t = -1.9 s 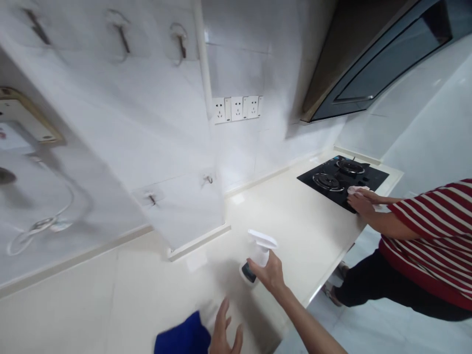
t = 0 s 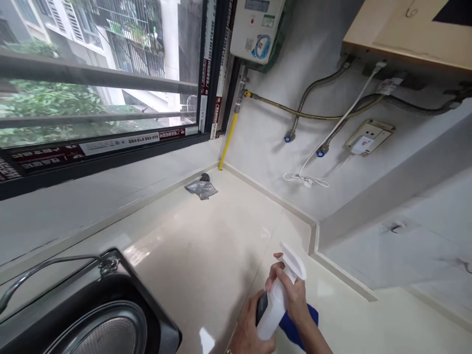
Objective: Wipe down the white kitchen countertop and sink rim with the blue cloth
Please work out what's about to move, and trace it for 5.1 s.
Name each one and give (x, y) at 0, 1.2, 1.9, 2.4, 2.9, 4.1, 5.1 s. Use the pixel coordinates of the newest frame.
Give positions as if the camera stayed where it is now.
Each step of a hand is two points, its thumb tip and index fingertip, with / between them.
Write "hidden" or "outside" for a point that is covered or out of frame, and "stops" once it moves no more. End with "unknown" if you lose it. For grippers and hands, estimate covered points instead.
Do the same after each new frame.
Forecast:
white spray bottle: (277, 298) (181, 248) (101, 276) outside outside outside hidden
left hand: (268, 338)/(263, 291) (200, 274)/(187, 252) (142, 289)/(124, 277) (83, 347)/(59, 334) outside outside unknown
right hand: (277, 266)/(276, 255) (161, 224)/(165, 220) (29, 271)/(52, 256) outside outside outside unknown

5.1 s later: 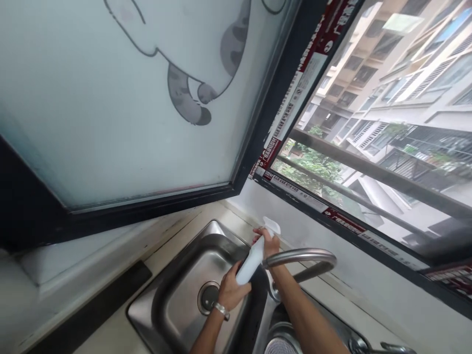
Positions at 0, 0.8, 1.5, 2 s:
white spray bottle: (254, 256) (229, 240) (202, 278) (193, 300)
left hand: (247, 286)/(245, 262) (227, 265)/(223, 248) (208, 311)/(194, 293) (200, 337)/(186, 315)
right hand: (260, 227)/(258, 230) (229, 212)/(228, 215) (190, 243)/(189, 253) (178, 261)/(176, 270)

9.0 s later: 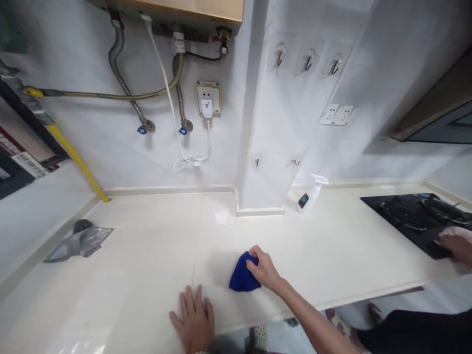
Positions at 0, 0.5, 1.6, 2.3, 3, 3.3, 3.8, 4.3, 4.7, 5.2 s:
blue cloth: (245, 273) (272, 261) (275, 245) (274, 269) (279, 259) (238, 244) (153, 296) outside outside (235, 300)
left hand: (204, 302)/(199, 287) (205, 301)/(200, 286) (259, 217)/(258, 217) (265, 267)/(269, 252) (274, 263)/(270, 247) (230, 252)/(226, 238) (138, 317)/(130, 299) outside outside (230, 306)/(225, 281)
right hand: (249, 260)/(249, 258) (293, 255)/(292, 252) (292, 221)/(286, 220) (277, 260)/(273, 245) (276, 255)/(278, 238) (232, 241)/(233, 227) (141, 298)/(138, 276) outside outside (237, 292)/(227, 274)

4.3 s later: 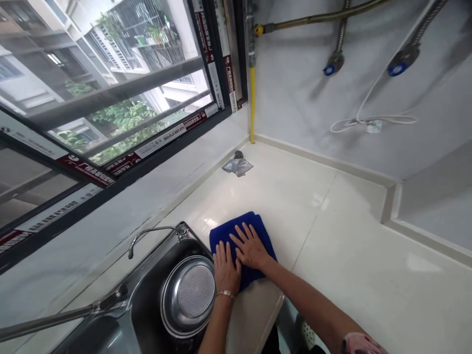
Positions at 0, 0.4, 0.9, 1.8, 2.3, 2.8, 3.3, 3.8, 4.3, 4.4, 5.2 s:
blue cloth: (242, 252) (280, 277) (344, 290) (345, 196) (350, 189) (295, 184) (280, 224) (322, 267) (315, 209) (311, 198) (267, 161)
left hand: (234, 257)/(227, 242) (272, 289)/(272, 272) (332, 289)/(340, 267) (348, 191)/(353, 182) (350, 183)/(353, 175) (292, 182)/(291, 173) (275, 225)/(272, 212) (312, 280)/(315, 256) (313, 206)/(314, 192) (308, 194)/(310, 182) (264, 159)/(262, 152)
right hand: (236, 250)/(230, 234) (278, 287)/(271, 265) (347, 288)/(344, 263) (356, 194)/(369, 188) (353, 185)/(369, 179) (296, 179)/(300, 167) (278, 220)/(275, 202) (325, 272)/(321, 251) (318, 203)/(323, 190) (314, 192)/(318, 181) (267, 158)/(268, 149)

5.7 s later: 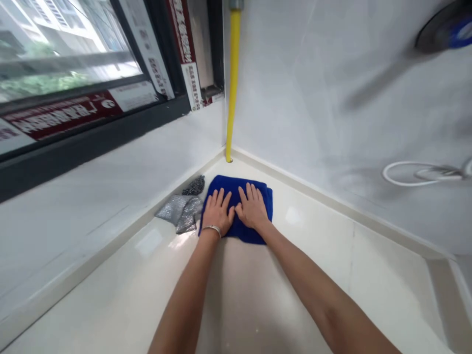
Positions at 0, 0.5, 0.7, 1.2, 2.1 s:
blue cloth: (237, 209) (235, 280) (227, 331) outside (121, 297)
left hand: (233, 208)/(231, 193) (225, 280)/(222, 254) (213, 329)/(209, 297) outside (110, 304)/(95, 288)
right hand: (238, 204)/(240, 188) (240, 274)/(229, 251) (233, 317)/(217, 291) outside (120, 285)/(106, 270)

